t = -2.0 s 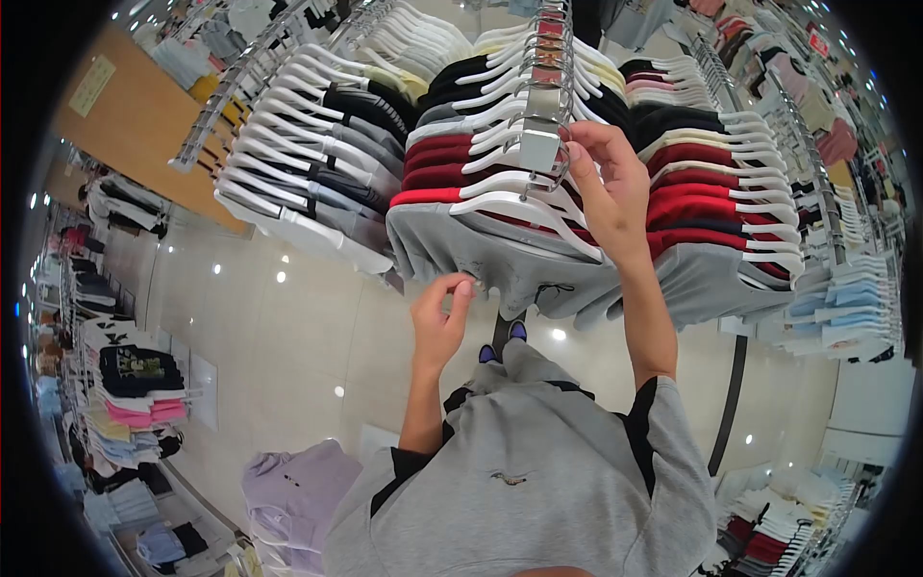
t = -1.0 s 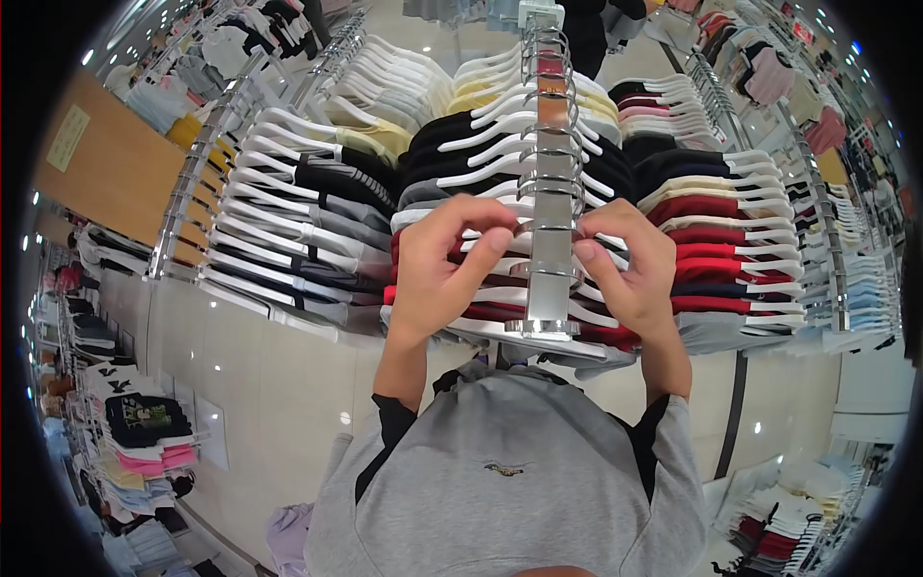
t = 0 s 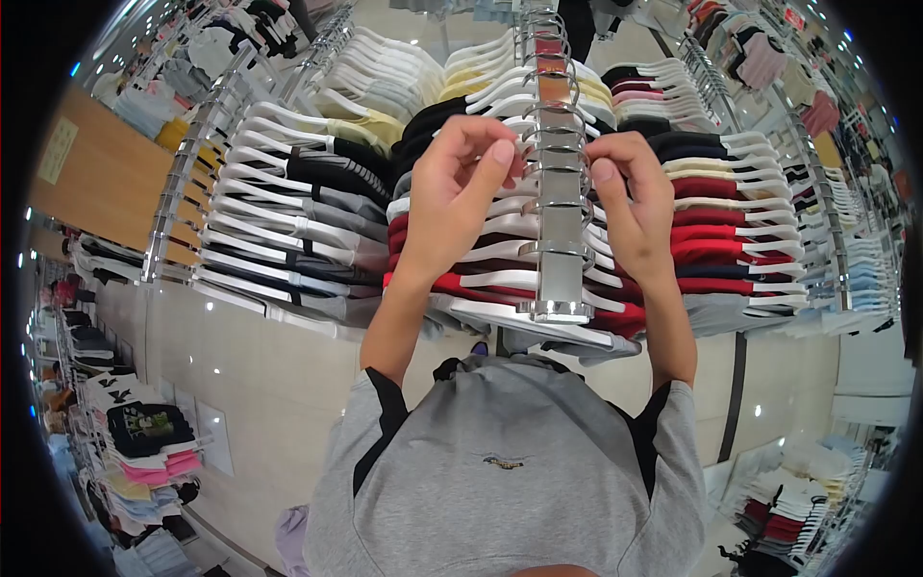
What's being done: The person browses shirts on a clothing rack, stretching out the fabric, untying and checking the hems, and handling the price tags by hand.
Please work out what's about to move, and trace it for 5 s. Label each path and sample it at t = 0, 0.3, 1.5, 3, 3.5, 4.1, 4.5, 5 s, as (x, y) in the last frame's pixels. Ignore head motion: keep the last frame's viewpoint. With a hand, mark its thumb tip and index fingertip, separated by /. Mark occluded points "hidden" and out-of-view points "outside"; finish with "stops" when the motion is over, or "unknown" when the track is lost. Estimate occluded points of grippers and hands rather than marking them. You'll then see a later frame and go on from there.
gray printed T-shirt on white hanger: (519, 332) (519, 332) (519, 332) (519, 332) (519, 332) (510, 340) (507, 347) (528, 361)
left hand: (511, 150)/(512, 136) (521, 136)/(520, 118) (524, 132)/(521, 115) (525, 141)/(519, 122) (486, 203)/(485, 188) (471, 315)/(458, 307) (464, 309)/(456, 310) (443, 329)/(437, 315)
right hand: (592, 167)/(592, 147) (586, 150)/(589, 132) (584, 142)/(581, 124) (599, 156)/(595, 146) (613, 221)/(612, 204) (555, 338)/(572, 337) (571, 326)/(584, 345) (612, 353)/(628, 353)

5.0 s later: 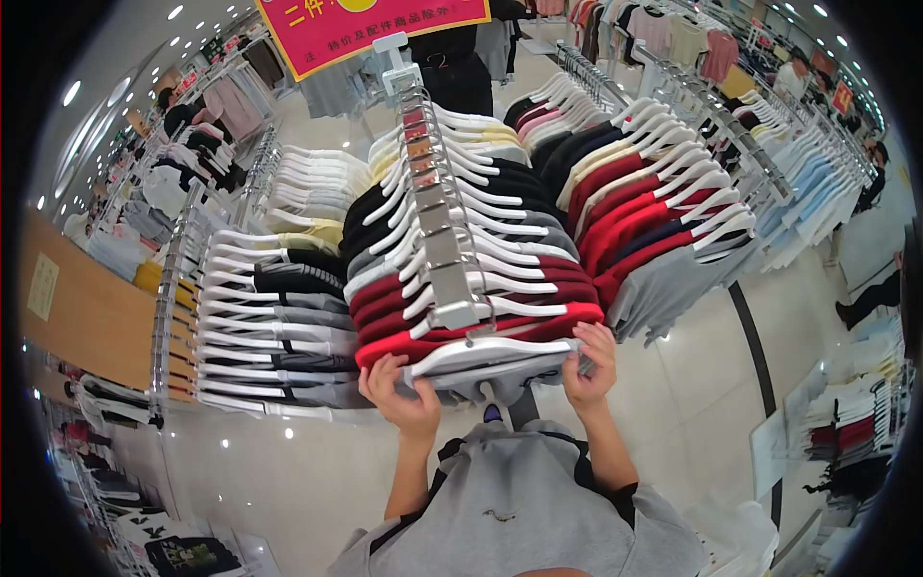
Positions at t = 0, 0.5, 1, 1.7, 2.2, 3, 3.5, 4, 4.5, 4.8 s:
gray printed T-shirt on white hanger: (487, 379) (526, 404) (541, 416) (514, 419) (510, 425) (522, 406) (501, 387) (491, 365) (511, 356) (504, 359)
left hand: (412, 380)/(399, 367) (433, 386)/(405, 370) (428, 374)/(419, 373) (591, 365)/(582, 364) (552, 364)/(543, 368) (418, 352)/(389, 355) (407, 382)/(373, 376) (415, 383)/(396, 373) (511, 410)/(500, 403) (542, 412)/(540, 409)
right hand: (573, 350)/(584, 342) (578, 353)/(587, 340) (597, 341)/(602, 331) (598, 357)/(591, 340) (620, 345)/(618, 339) (586, 359)/(588, 346) (564, 372)/(565, 352) (579, 367)/(576, 352) (575, 381)/(567, 371) (566, 399)/(565, 386)

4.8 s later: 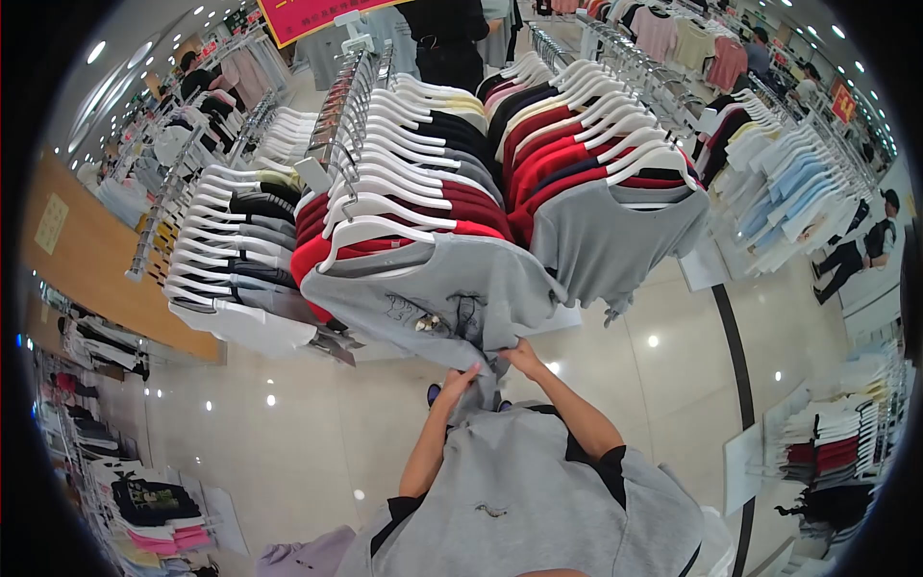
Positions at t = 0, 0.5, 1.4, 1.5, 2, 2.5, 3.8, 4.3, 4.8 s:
gray printed T-shirt on white hanger: (436, 300) (428, 300) (413, 303) stops
plain gray ruffle-hem T-shirt on white hanger: (614, 238) (614, 238) (614, 238) (614, 238) (634, 229) (610, 233) (599, 256) (594, 280) (591, 284)
left hand: (471, 361)/(473, 360) (465, 350)/(483, 348) (479, 365)/(479, 369) (475, 368)/(476, 372) (507, 351)/(509, 351) (560, 256)/(516, 245) (580, 285)/(559, 280) (587, 334)/(582, 335) (583, 357)/(578, 356)
right hand: (497, 351)/(499, 339) (505, 350)/(509, 350) (633, 214)/(642, 193) (634, 213)/(645, 196) (612, 208)/(618, 204) (620, 237)/(625, 227) (639, 277)/(641, 275) (628, 341)/(631, 342) (643, 336)/(642, 336)

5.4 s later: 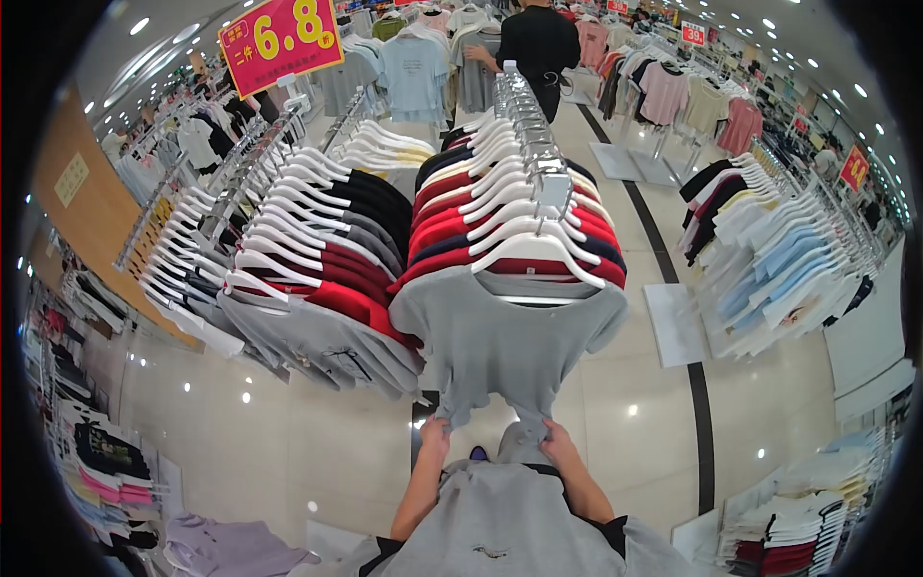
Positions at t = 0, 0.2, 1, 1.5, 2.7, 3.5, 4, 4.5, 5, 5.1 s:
left hand: (446, 418)/(442, 408) (441, 425)/(440, 417) (465, 414)/(482, 414) (407, 387)/(422, 379) (489, 397)/(490, 394) (500, 399)/(498, 402) (486, 398)/(484, 401) (506, 421)/(500, 400) (475, 403)/(479, 391) (474, 400)/(479, 388)
right hand: (541, 419)/(538, 420) (539, 408)/(533, 406) (560, 407)/(563, 392) (603, 381)/(591, 373) (542, 402)/(540, 397) (528, 415)/(534, 397) (544, 404)/(549, 390) (516, 415)/(520, 406) (557, 412)/(562, 406) (561, 408)/(565, 400)

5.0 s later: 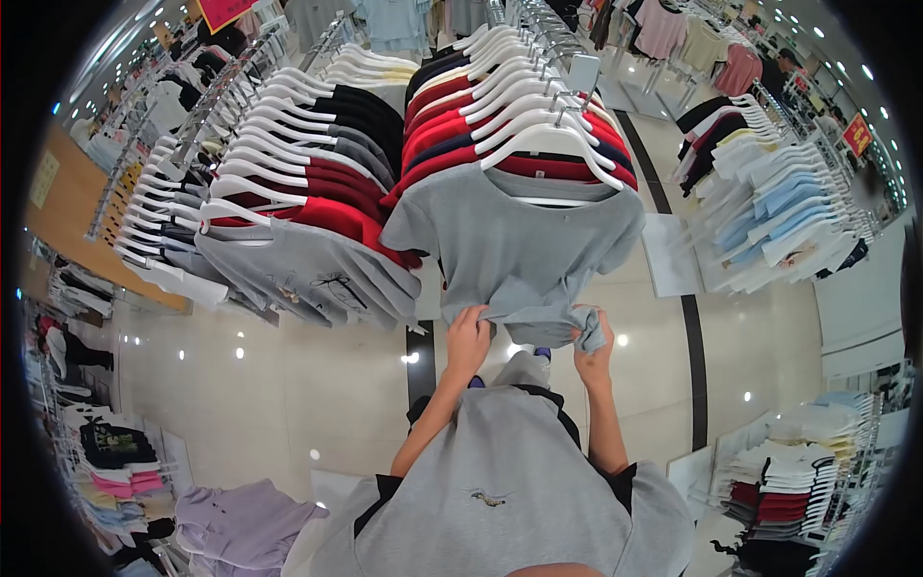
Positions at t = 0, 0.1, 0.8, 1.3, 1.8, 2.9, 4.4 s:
plain gray ruffle-hem T-shirt on white hanger: (516, 254) (516, 251) (514, 246) (513, 248) (499, 241) (503, 244) (518, 248)
left hand: (482, 323)/(485, 310) (481, 320)/(486, 306) (474, 316)/(473, 301) (467, 313)/(472, 291) (486, 338)/(485, 325) (461, 277)/(456, 261) (483, 160)/(472, 162)
right hand: (573, 329)/(578, 322) (576, 325)/(581, 315) (556, 314)/(556, 297) (560, 304)/(555, 284) (532, 219)/(539, 192) (595, 173)/(609, 155) (617, 187)/(613, 184)

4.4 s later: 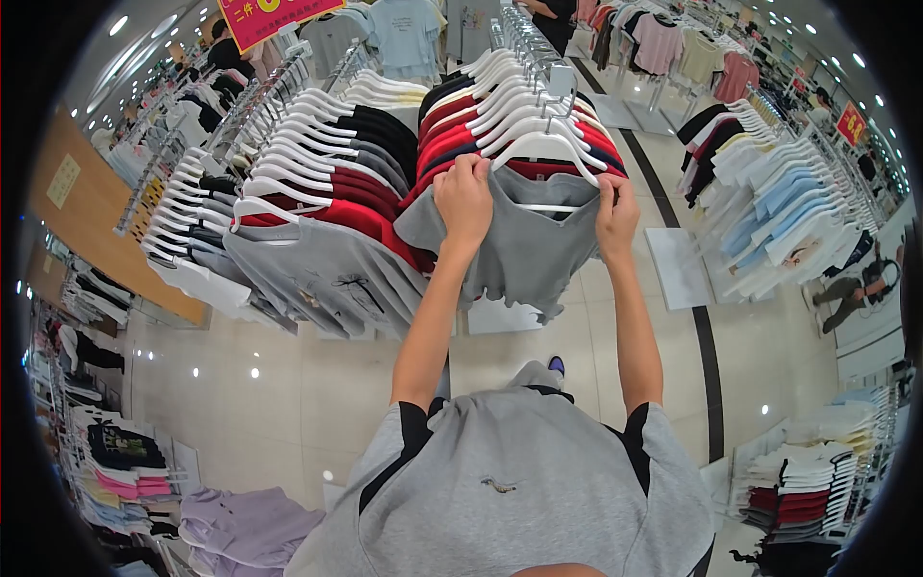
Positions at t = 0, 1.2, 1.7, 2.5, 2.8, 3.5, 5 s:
gray printed T-shirt on white hanger: (326, 277) (326, 277) (326, 277) (326, 277) (326, 277) (326, 277) (301, 276)
left hand: (486, 162)/(476, 164) (492, 247)/(481, 235) (488, 289)/(479, 282) (460, 312)/(463, 318) (508, 318)/(502, 319) (420, 425)/(420, 425) (226, 236)/(234, 232)
right hand: (606, 181)/(603, 181) (555, 258)/(571, 241) (577, 271)/(584, 264) (577, 318)/(572, 325) (555, 318)/(557, 322) (485, 340)/(485, 328) (306, 227)/(319, 225)

